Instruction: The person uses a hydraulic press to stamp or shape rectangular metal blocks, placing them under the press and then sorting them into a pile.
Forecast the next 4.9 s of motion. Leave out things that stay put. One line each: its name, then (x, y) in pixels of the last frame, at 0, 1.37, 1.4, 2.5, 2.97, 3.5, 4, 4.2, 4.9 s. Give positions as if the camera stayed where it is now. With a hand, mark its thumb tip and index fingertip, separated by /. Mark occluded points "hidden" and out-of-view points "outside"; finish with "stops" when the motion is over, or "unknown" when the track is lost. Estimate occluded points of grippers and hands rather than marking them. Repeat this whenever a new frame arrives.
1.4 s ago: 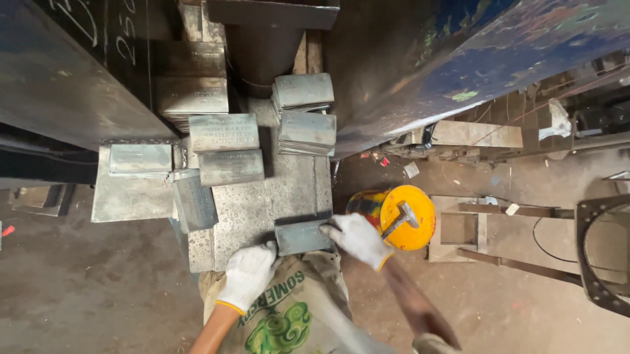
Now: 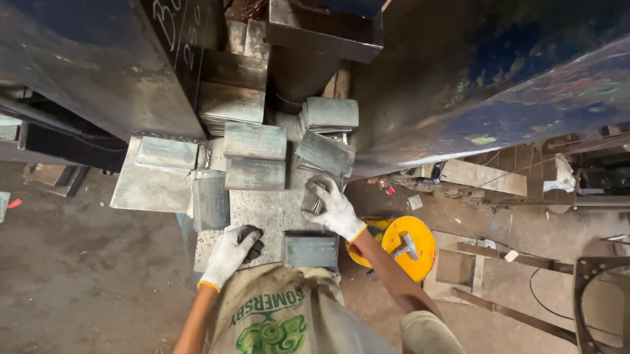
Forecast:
stack of curved grey metal plates: (315, 197) (295, 234) (296, 234) (347, 185) (316, 221) (312, 198) (311, 202) (312, 201) (306, 188)
single curved grey metal plate: hidden hidden hidden (289, 228) (296, 228) (254, 227) (288, 213) (295, 214) (258, 220)
left hand: (256, 233)/(262, 235) (275, 234)/(280, 235) (276, 233)/(284, 237) (293, 245)/(297, 220) (292, 238)/(297, 206) (263, 235)/(257, 213) (294, 220)/(293, 201) (302, 220)/(301, 201) (262, 222)/(264, 211)
right hand: (305, 217)/(308, 185) (317, 225)/(313, 190) (318, 225)/(313, 191) (364, 174)/(366, 162) (308, 256)/(331, 195) (303, 215)/(313, 178) (299, 218)/(300, 184) (300, 219)/(298, 185) (288, 206)/(305, 168)

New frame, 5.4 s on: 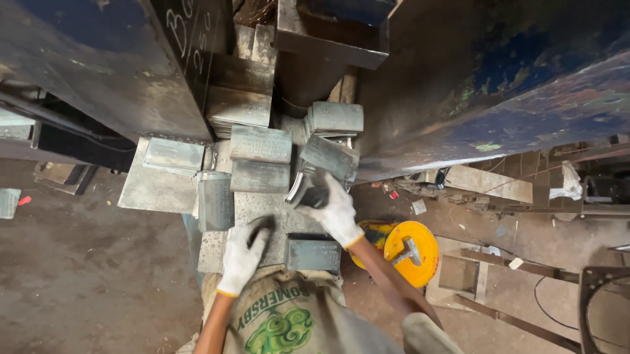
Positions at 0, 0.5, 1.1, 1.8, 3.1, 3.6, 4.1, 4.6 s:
stack of curved grey metal plates: (306, 191) (306, 186) (337, 176) (325, 158) (318, 196) outside outside outside
single curved grey metal plate: (260, 229) (245, 237) (257, 229) (258, 227) hidden (260, 219) stops
left hand: (266, 232)/(266, 217) (240, 246)/(236, 239) (258, 247)/(249, 229) (265, 243)/(255, 221) (293, 202)/(294, 192) outside outside outside
right hand: (296, 212)/(325, 172) (295, 209)/(320, 175) (317, 195)/(333, 156) (322, 185)/(336, 139) (315, 221)/(338, 163) outside outside outside

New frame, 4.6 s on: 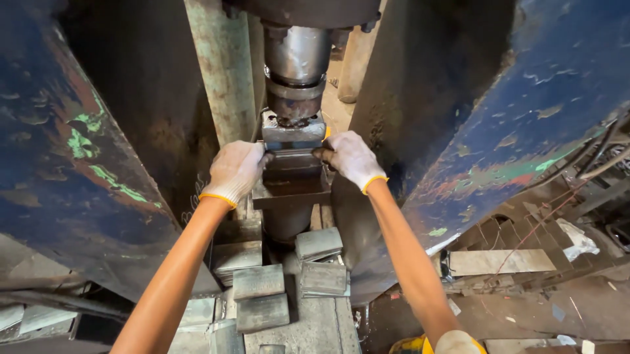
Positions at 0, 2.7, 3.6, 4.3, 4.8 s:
stack of curved grey metal plates: (293, 155) (278, 155) (278, 155) (307, 209) outside
left hand: (271, 159)/(258, 158) (158, 127)/(149, 106) (221, 169)/(212, 156) (290, 218)/(276, 197) outside
right hand: (315, 154)/(327, 152) (606, 197)/(624, 174) (513, 183)/(547, 169) (335, 215)/(341, 197) outside

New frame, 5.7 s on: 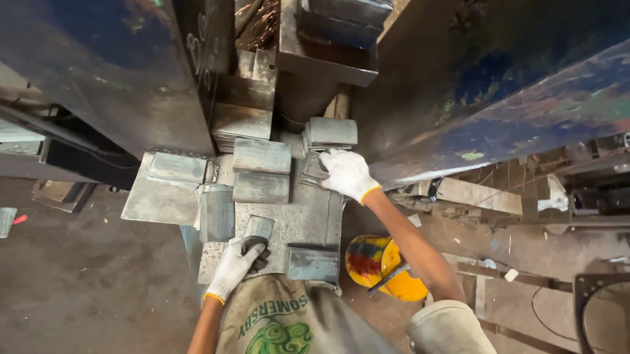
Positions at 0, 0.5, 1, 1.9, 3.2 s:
stack of curved grey metal plates: (320, 169) (327, 204) (319, 210) (335, 188) (263, 202)
left hand: (261, 246)/(266, 244) (260, 244)/(266, 243) (257, 242)/(264, 241) (300, 186)/(308, 181) (255, 213)/(252, 196)
right hand: (322, 184)/(327, 165) (316, 223)/(324, 189) (309, 228)/(319, 194) (348, 220)/(366, 155) (333, 200)/(328, 186)

